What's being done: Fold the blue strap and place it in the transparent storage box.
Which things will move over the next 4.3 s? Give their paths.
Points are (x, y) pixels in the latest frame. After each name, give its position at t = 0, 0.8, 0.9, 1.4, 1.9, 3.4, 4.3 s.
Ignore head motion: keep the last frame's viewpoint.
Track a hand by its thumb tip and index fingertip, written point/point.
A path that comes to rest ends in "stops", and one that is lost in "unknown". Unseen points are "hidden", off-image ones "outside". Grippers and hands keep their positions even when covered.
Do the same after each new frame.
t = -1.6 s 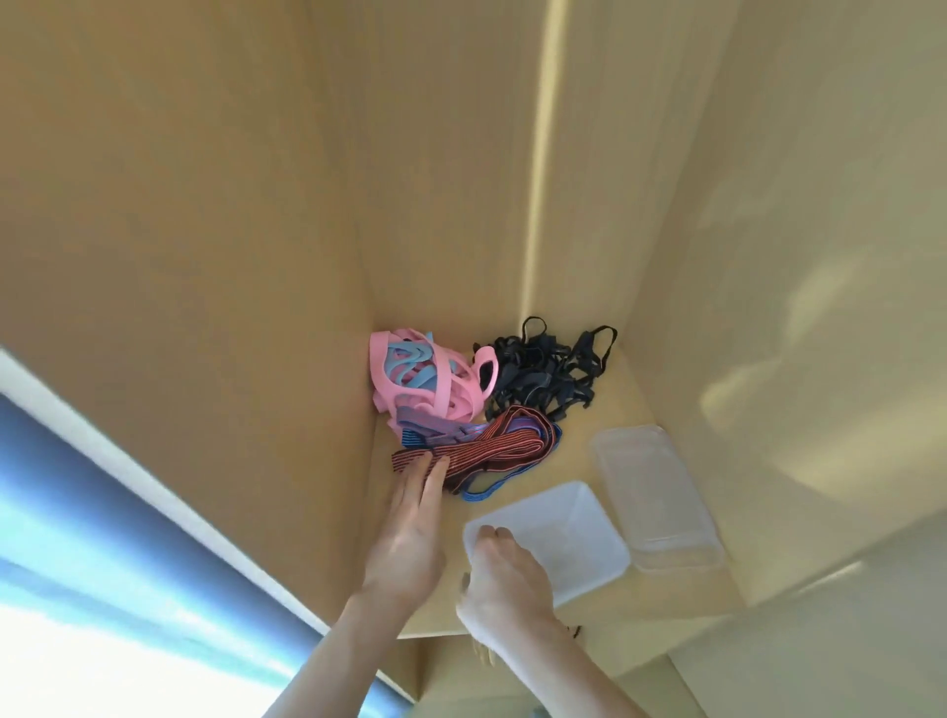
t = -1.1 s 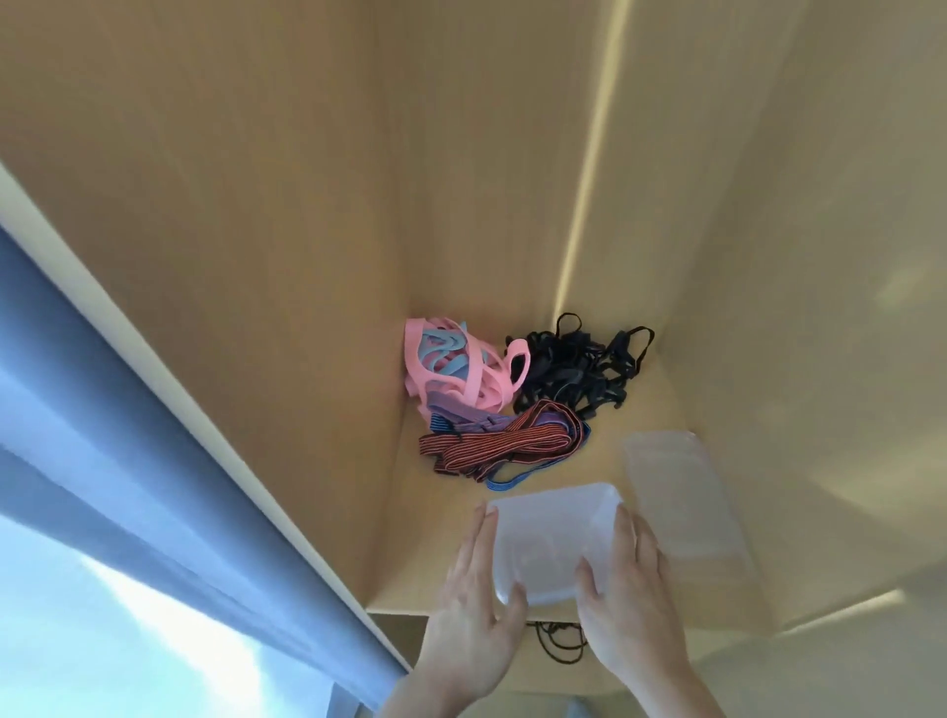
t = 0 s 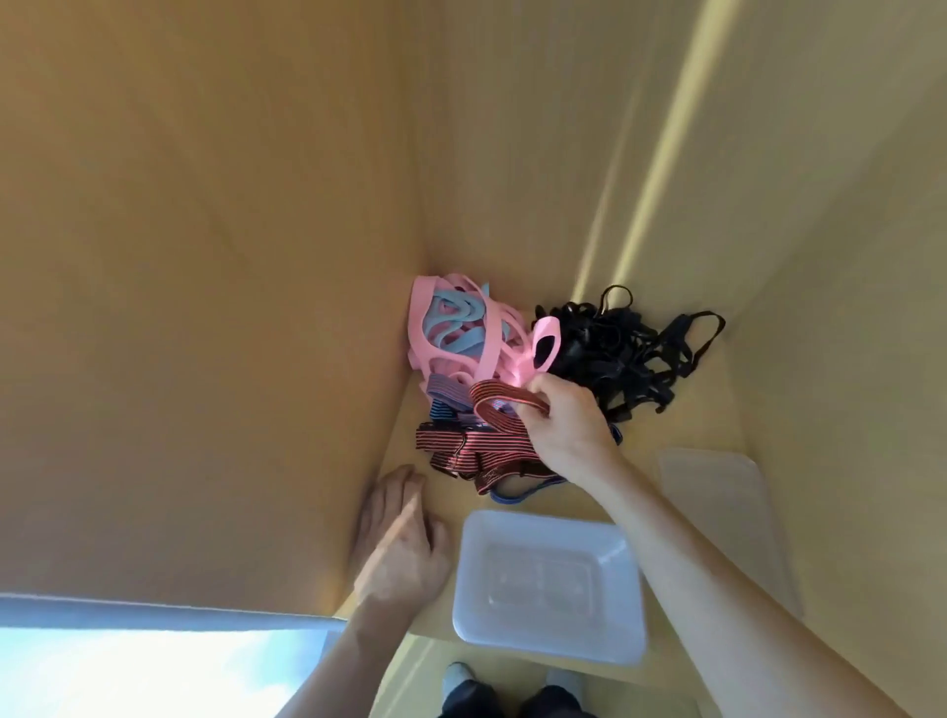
red and black striped strap: (496, 417) (636, 218) (647, 175) (802, 22) (697, 195) (773, 243) outside
left hand: (430, 527)/(420, 487) (519, 418)/(521, 370) (577, 415)/(569, 353) (705, 292)/(705, 311) (623, 290)/(622, 330) (769, 190)/(743, 223) unknown
right hand: (518, 404)/(521, 410) (646, 79)/(601, 104) outside/(614, 30) outside outside/(911, 3) (843, 194)/(835, 130) outside

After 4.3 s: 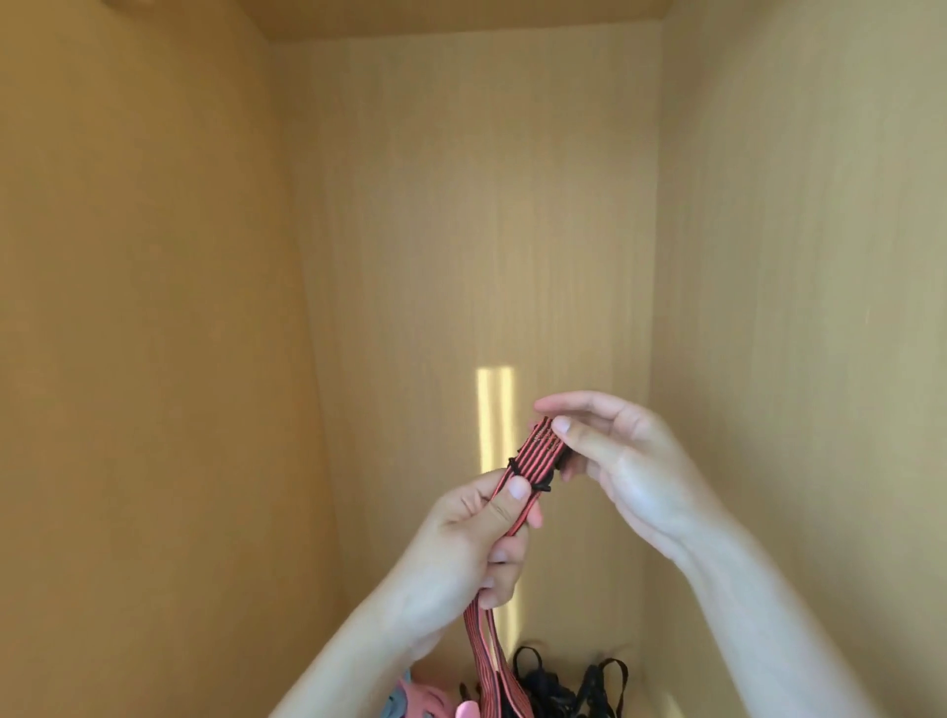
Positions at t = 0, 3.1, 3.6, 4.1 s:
red and black striped strap: (521, 486) (497, 622) (499, 629) (501, 636)
left hand: (528, 473)/(536, 525) (497, 596)/(528, 642) unknown

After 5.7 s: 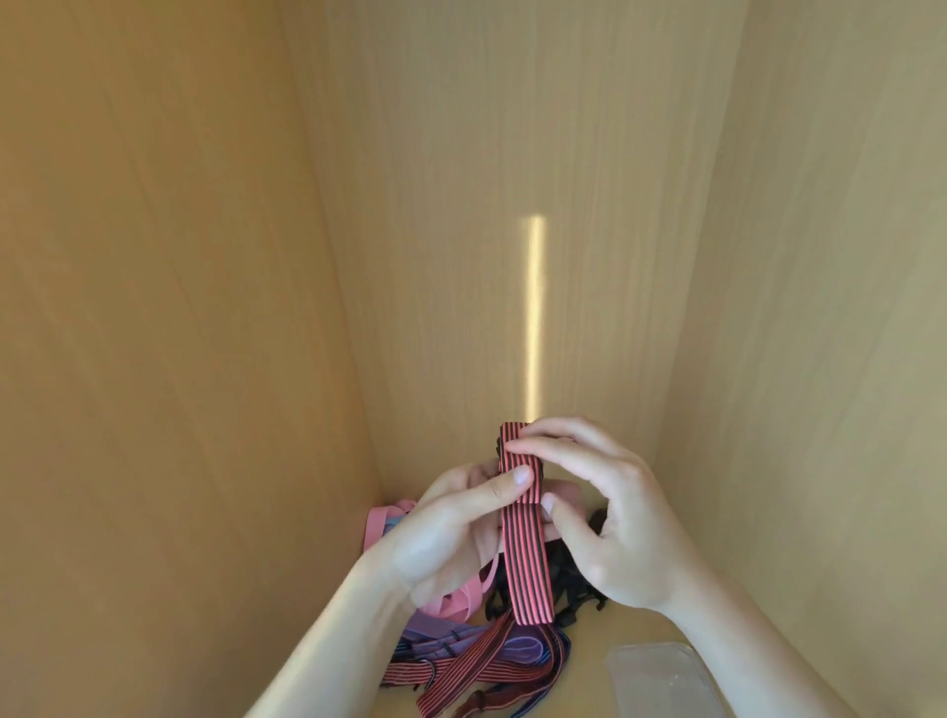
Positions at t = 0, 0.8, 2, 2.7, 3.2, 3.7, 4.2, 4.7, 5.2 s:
red and black striped strap: (522, 489) (517, 507) (524, 586) (504, 713) outside outside outside outside outside
left hand: (531, 472)/(548, 478) (524, 549)/(561, 471) (499, 567)/(538, 587) outside outside outside outside outside outside
right hand: (549, 492)/(506, 450) (514, 485)/(515, 437) (512, 627)/(529, 541) outside/(521, 677) outside outside outside outside outside

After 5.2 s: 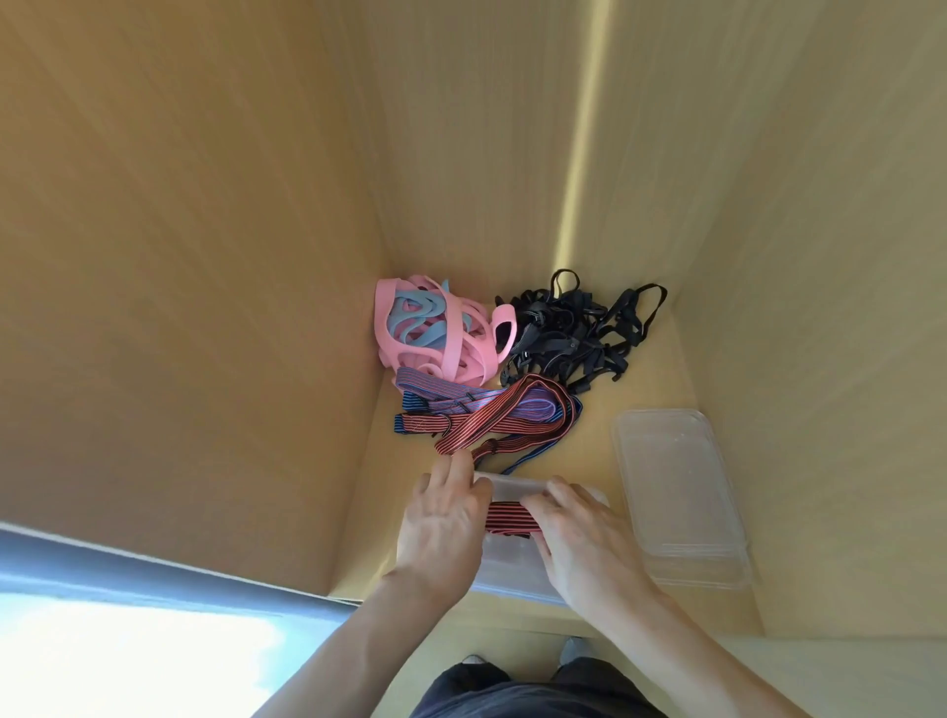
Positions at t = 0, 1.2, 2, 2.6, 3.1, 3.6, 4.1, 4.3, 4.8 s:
red and black striped strap: (511, 518) (503, 502) (515, 466) stops
red and black striped strap: (493, 415) (493, 415) (502, 408) (493, 398) (511, 395) (547, 402) (511, 304) (518, 222) (567, 95)
left hand: (468, 519)/(480, 499) (488, 518)/(490, 488) (479, 467)/(476, 452) (496, 375)/(484, 364) (442, 440)/(450, 428) (430, 418)/(435, 423) (435, 225)/(435, 216) (480, 104)/(476, 93) outside
right hand: (542, 553)/(528, 524) (523, 515)/(527, 503) (550, 472)/(545, 473) (512, 397)/(521, 348) (546, 300)/(540, 331) (630, 292)/(609, 314) (643, 290)/(627, 298) (638, 300)/(633, 295) (605, 364)/(612, 324)

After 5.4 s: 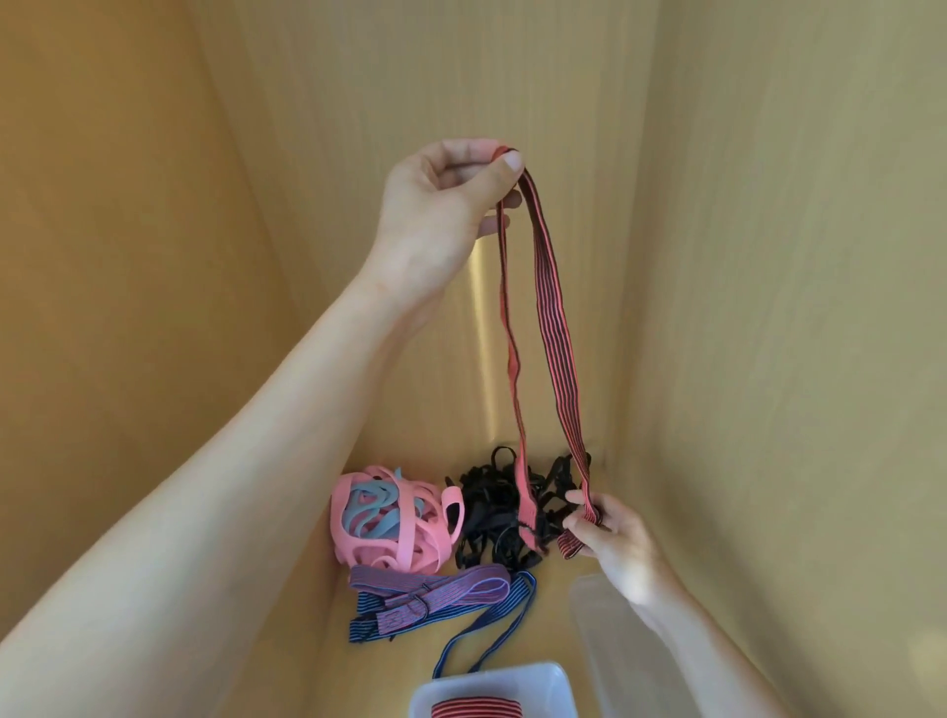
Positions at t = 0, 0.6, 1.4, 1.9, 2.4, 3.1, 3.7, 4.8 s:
red and black striped strap: (545, 318) (511, 335) (492, 349) (479, 355) (441, 403) (524, 477) (522, 444) (466, 396)
left hand: (514, 167)/(501, 163) (498, 172)/(487, 147) (458, 169)/(457, 142) (457, 160)/(449, 139) (356, 261)/(353, 226) (510, 494)/(542, 438) (516, 443)/(526, 461) (461, 383)/(472, 384)
right hand: (569, 524)/(564, 501) (538, 521)/(515, 519) (514, 538)/(513, 538) (509, 520)/(485, 523) (505, 562)/(496, 569) (532, 451)/(522, 478) (541, 455)/(538, 413) (525, 373)/(509, 371)

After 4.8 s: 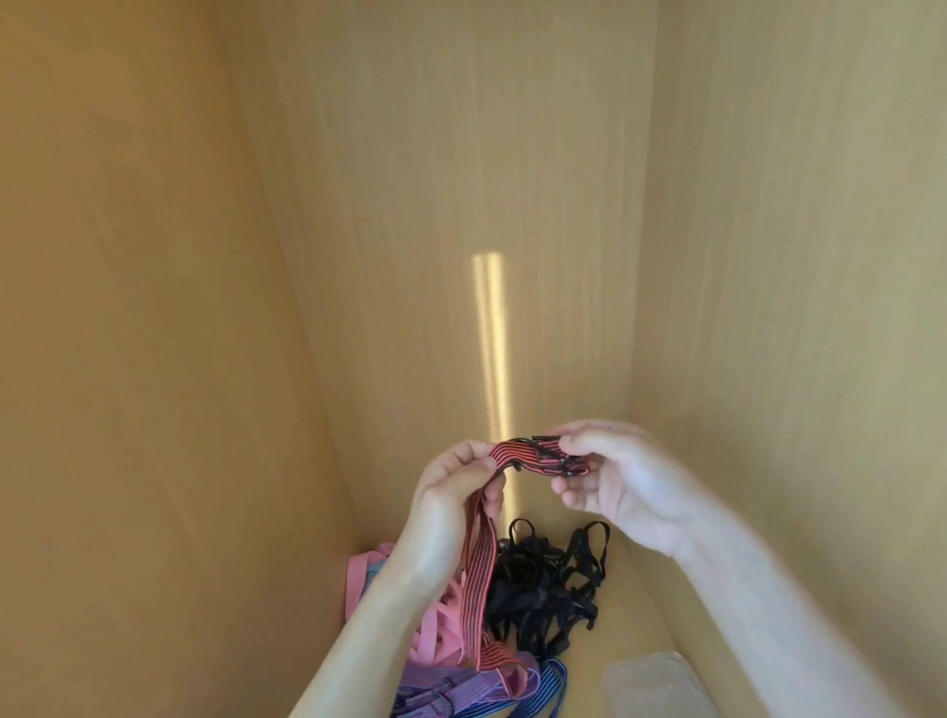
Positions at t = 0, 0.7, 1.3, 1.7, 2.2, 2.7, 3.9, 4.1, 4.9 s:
red and black striped strap: (497, 477) (502, 485) (515, 497) (516, 503) (517, 518) (505, 530) (508, 538) (503, 540) (522, 551)
left hand: (494, 464)/(502, 464) (481, 460)/(505, 442) (528, 511)/(529, 448) (546, 518)/(530, 463) (534, 527)/(544, 466) (512, 532)/(528, 496) (536, 530)/(511, 468) (522, 540)/(489, 456) (536, 546)/(526, 488)
right hand: (553, 452)/(536, 450) (519, 487)/(511, 465) (509, 484)/(531, 469) (519, 480)/(530, 486) (524, 496)/(534, 445) (513, 487)/(502, 456) (523, 531)/(511, 507) (527, 528)/(503, 502) (530, 491)/(521, 468)

